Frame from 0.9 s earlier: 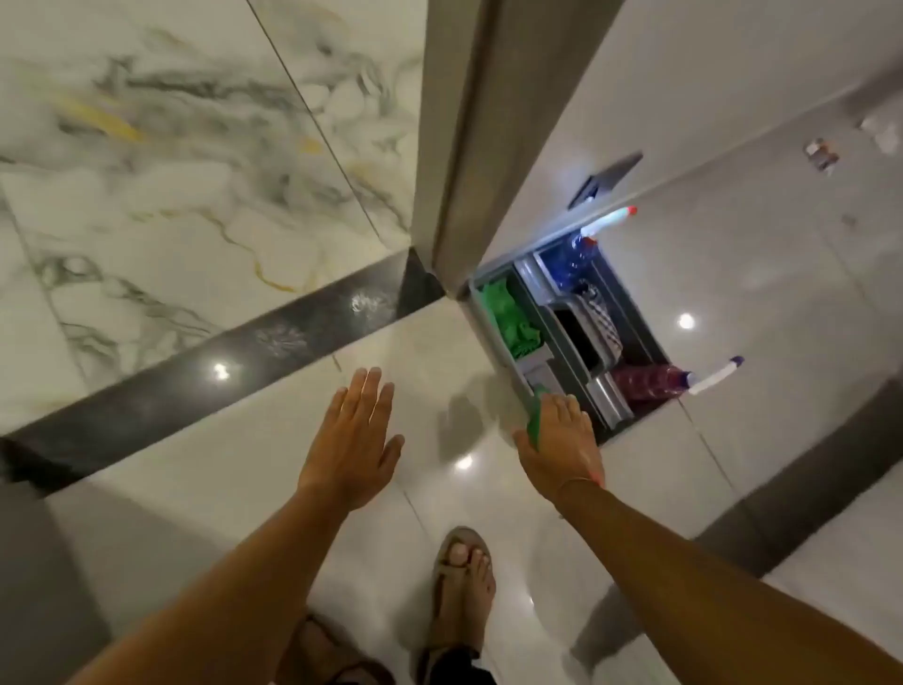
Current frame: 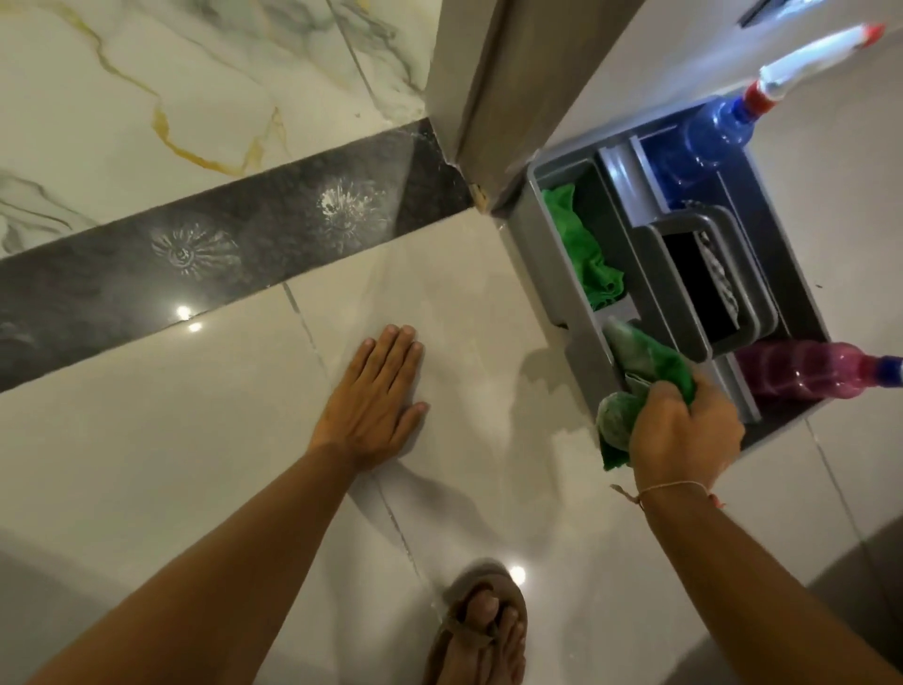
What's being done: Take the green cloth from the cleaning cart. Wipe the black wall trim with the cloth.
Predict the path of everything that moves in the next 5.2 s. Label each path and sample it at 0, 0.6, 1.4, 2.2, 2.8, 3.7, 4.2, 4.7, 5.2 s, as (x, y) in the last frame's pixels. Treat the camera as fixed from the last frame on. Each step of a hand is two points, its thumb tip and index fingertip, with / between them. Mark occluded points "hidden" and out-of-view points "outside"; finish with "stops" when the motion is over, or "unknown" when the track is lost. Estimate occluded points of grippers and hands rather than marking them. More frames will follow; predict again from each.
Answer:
green cleaning cloth: (645, 388) (408, 218) (339, 210) (267, 261) (88, 290) outside outside outside (132, 307)
left hand: (422, 400)/(413, 340) (318, 390)/(305, 331) (266, 401)/(239, 348) (150, 446)/(97, 402) (55, 469)/outside outside outside outside (108, 474)/(24, 446)
right hand: (664, 396)/(661, 357) (414, 273)/(395, 212) (336, 266)/(322, 216) (280, 314)/(245, 265) (98, 346)/(60, 296) outside outside outside (196, 353)/(111, 330)

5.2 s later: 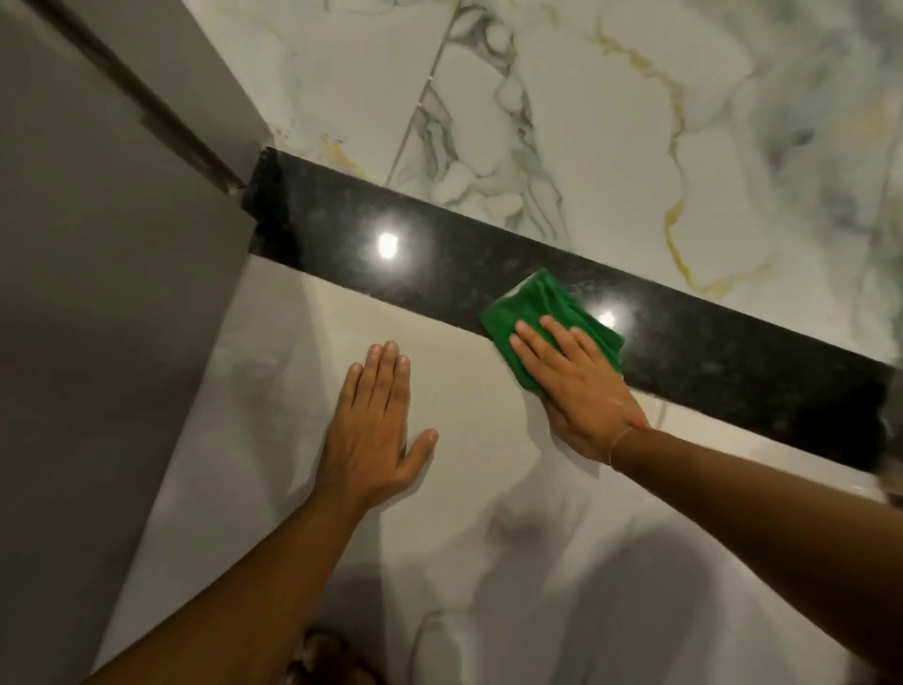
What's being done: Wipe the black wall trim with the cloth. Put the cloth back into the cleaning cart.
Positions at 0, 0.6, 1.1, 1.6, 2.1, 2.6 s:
green cleaning cloth: (550, 329) (724, 355) (859, 492) outside outside outside
left hand: (429, 429)/(399, 360) (584, 481)/(575, 404) (663, 550)/(672, 470) (698, 610)/(729, 538) (740, 653)/(771, 582) (745, 658)/(775, 584)
right hand: (555, 394)/(524, 334) (703, 405)/(703, 344) (821, 533)/(829, 463) outside outside outside

